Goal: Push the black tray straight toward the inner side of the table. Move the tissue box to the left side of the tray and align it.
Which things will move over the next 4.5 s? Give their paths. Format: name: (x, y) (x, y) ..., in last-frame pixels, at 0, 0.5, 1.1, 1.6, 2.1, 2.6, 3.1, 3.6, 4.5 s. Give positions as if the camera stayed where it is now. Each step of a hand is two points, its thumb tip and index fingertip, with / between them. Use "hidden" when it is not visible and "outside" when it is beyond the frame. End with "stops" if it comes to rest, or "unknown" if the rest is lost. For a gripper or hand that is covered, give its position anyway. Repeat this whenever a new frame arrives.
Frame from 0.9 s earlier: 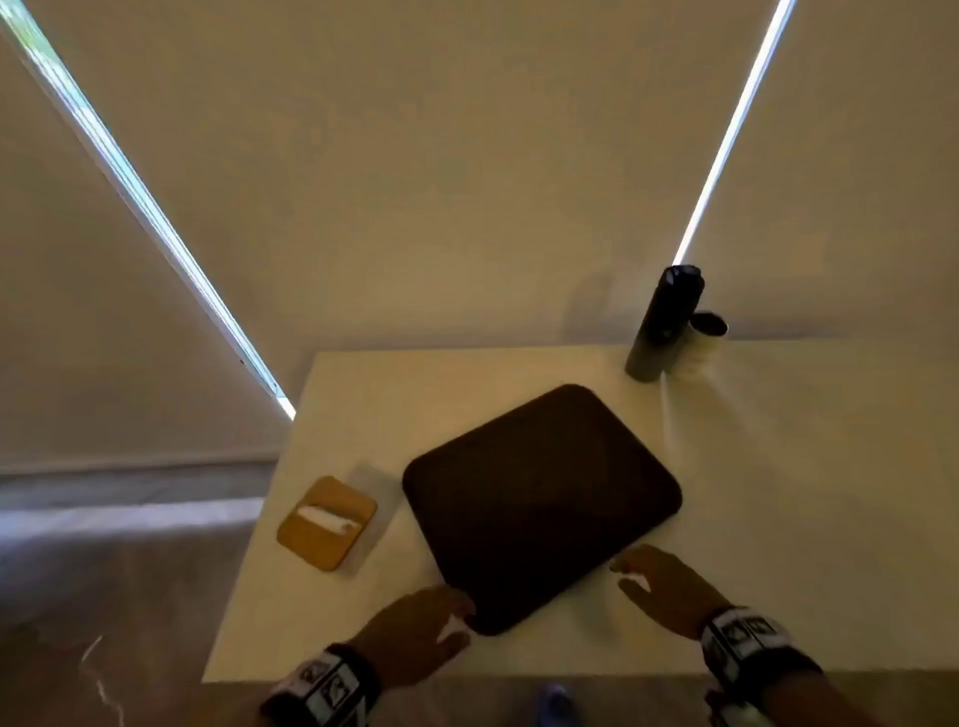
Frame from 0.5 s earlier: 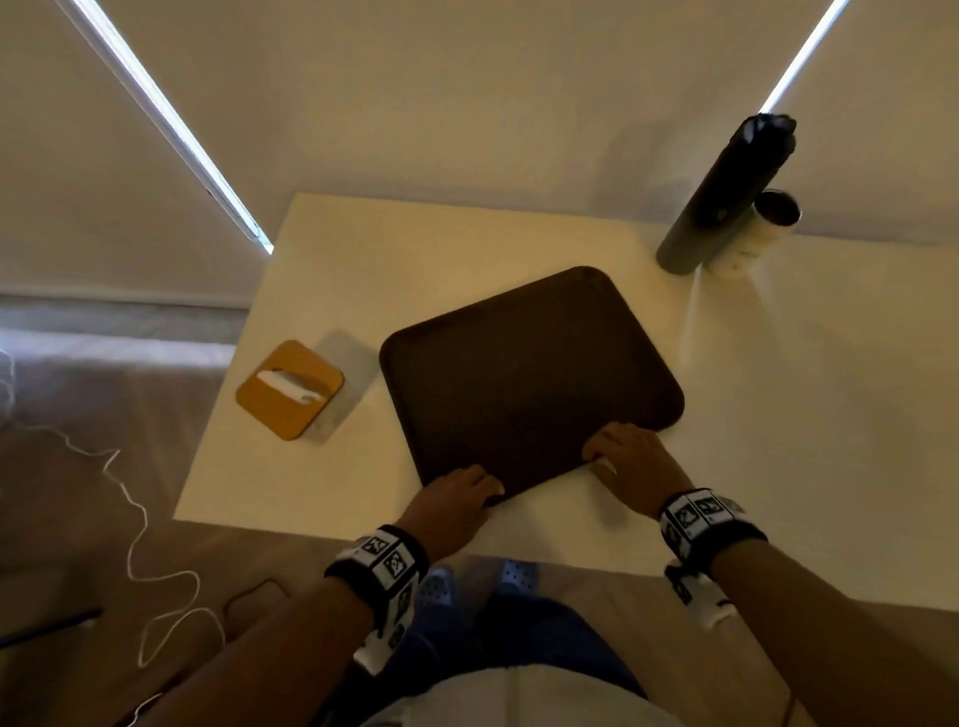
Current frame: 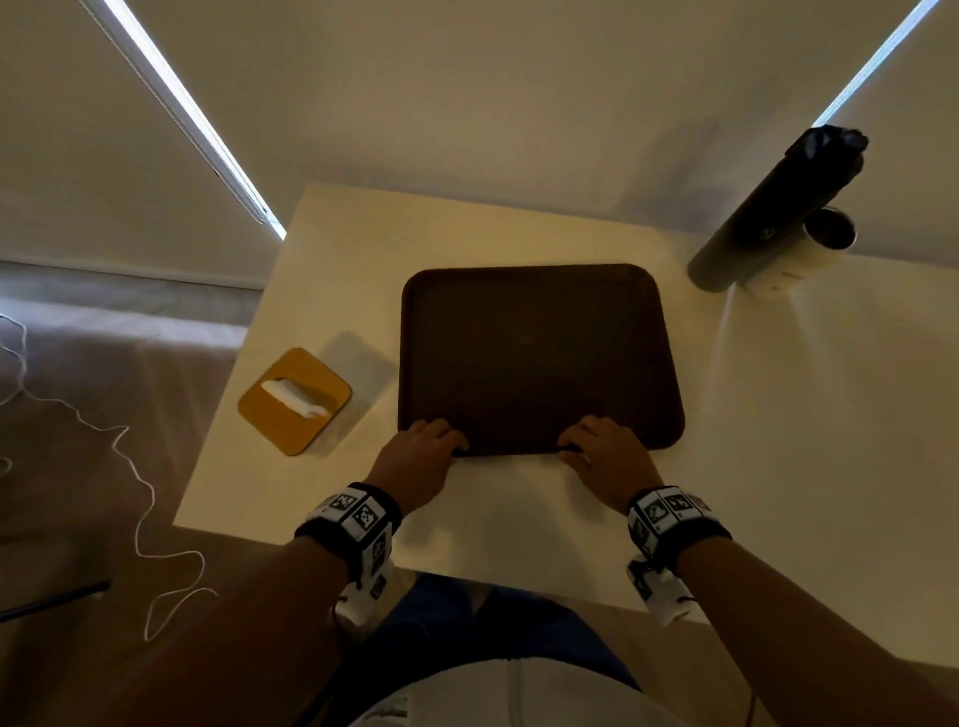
black tray: (538, 357) (543, 306) stops
tissue box with wooden lid: (295, 400) (295, 400) (295, 400) (295, 400) (303, 381) (319, 259) (334, 225) (337, 228) (344, 214)
left hand: (450, 453)/(464, 440) (439, 379)/(458, 372) (451, 387)/(453, 346) (315, 459)/(229, 412) (302, 433)/(244, 365) (312, 306)/(272, 240) (330, 265)/(292, 207) (300, 213)/(304, 205) (313, 250)/(309, 225)
right hand: (566, 455)/(566, 447) (551, 397)/(553, 394) (537, 398)/(536, 383) (372, 425)/(366, 376) (341, 399)/(338, 360) (353, 281)/(358, 251) (365, 244)/(374, 218) (329, 287)/(375, 259) (348, 251)/(372, 214)

